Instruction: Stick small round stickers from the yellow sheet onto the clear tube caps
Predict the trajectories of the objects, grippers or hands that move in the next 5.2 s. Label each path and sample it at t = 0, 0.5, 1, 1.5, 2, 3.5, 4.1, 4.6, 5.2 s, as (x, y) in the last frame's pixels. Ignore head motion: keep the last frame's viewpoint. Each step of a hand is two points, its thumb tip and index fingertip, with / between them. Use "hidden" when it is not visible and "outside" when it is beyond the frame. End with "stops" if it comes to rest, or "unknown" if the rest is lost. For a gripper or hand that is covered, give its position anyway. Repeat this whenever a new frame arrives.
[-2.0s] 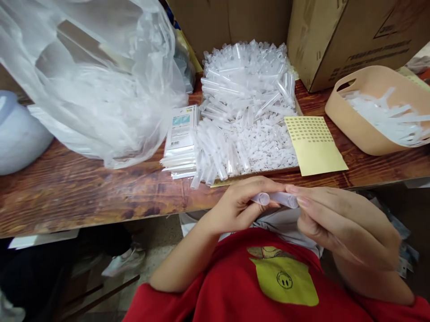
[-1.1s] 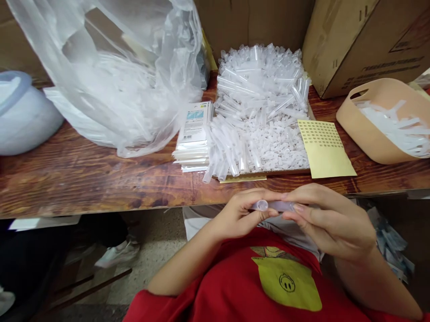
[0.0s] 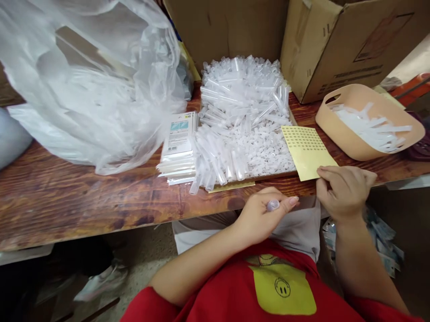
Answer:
yellow sticker sheet: (308, 152) (301, 165) (292, 161) (289, 165) (284, 166) (292, 163) (295, 165) (289, 170) (282, 176)
clear capped tube: (272, 206) (269, 181) (271, 190) (273, 193) (269, 192) (281, 196) (281, 196) hidden hidden
left hand: (298, 201)/(297, 210) (305, 174)/(291, 179) (300, 182)/(296, 183) (299, 186)/(299, 197) (296, 186)/(297, 191) (293, 200)/(285, 207) (295, 205)/(294, 202) unknown
right hand: (322, 178)/(316, 177) (324, 202)/(317, 203) (306, 185)/(302, 177) (306, 187)/(299, 183) (298, 187)/(293, 190) (289, 205)/(282, 201) (281, 203)/(281, 209) (245, 166)/(234, 163) (283, 173)/(283, 160)

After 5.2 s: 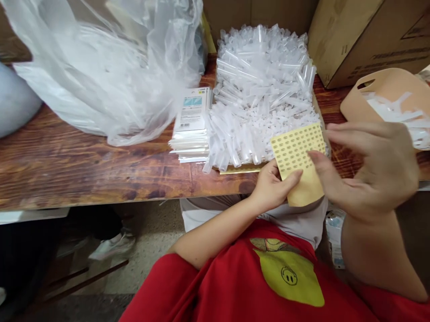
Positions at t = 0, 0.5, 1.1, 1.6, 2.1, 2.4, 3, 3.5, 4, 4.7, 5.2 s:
yellow sticker sheet: (300, 163) (296, 154) (299, 153) (302, 150) (316, 142) (309, 145) (312, 141) (314, 140) (317, 143) stops
clear capped tube: hidden hidden hidden hidden hidden hidden hidden hidden (279, 139) (244, 177) (216, 205)
left hand: (309, 170)/(298, 164) (307, 170)/(301, 164) (315, 170)/(304, 167) (315, 168)/(303, 161) (320, 136)/(308, 130) (263, 105)/(266, 89) unknown
right hand: (308, 157)/(315, 141) (314, 172)/(307, 167) (314, 171)/(308, 170) (328, 163)/(326, 164) (335, 159)/(332, 159) (334, 160)/(333, 158) (335, 160)/(333, 159) (335, 159)/(333, 160) (295, 176)/(289, 179) (248, 222)/(242, 236) (244, 242)/(236, 260)

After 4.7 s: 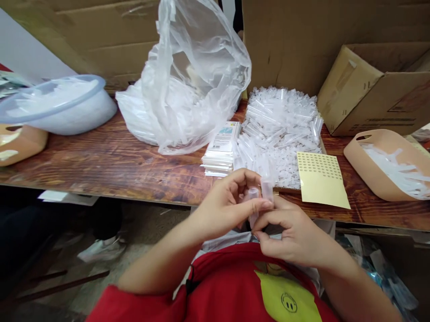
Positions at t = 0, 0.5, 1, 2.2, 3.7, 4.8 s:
clear capped tube: (267, 191) (245, 208) (257, 226) (253, 223) (255, 221) hidden
clear capped tube: (253, 204) hidden hidden hidden (235, 219) (219, 196)
left hand: (272, 204)/(263, 190) (250, 210)/(255, 207) (258, 231)/(267, 222) (256, 230)/(264, 223) (255, 232)/(261, 212) (240, 190)/(235, 185)
right hand: (263, 231)/(258, 240) (258, 248)/(252, 260) (269, 239)/(252, 230) (267, 240)/(244, 227) (264, 224)/(265, 208) (269, 173)/(276, 164)

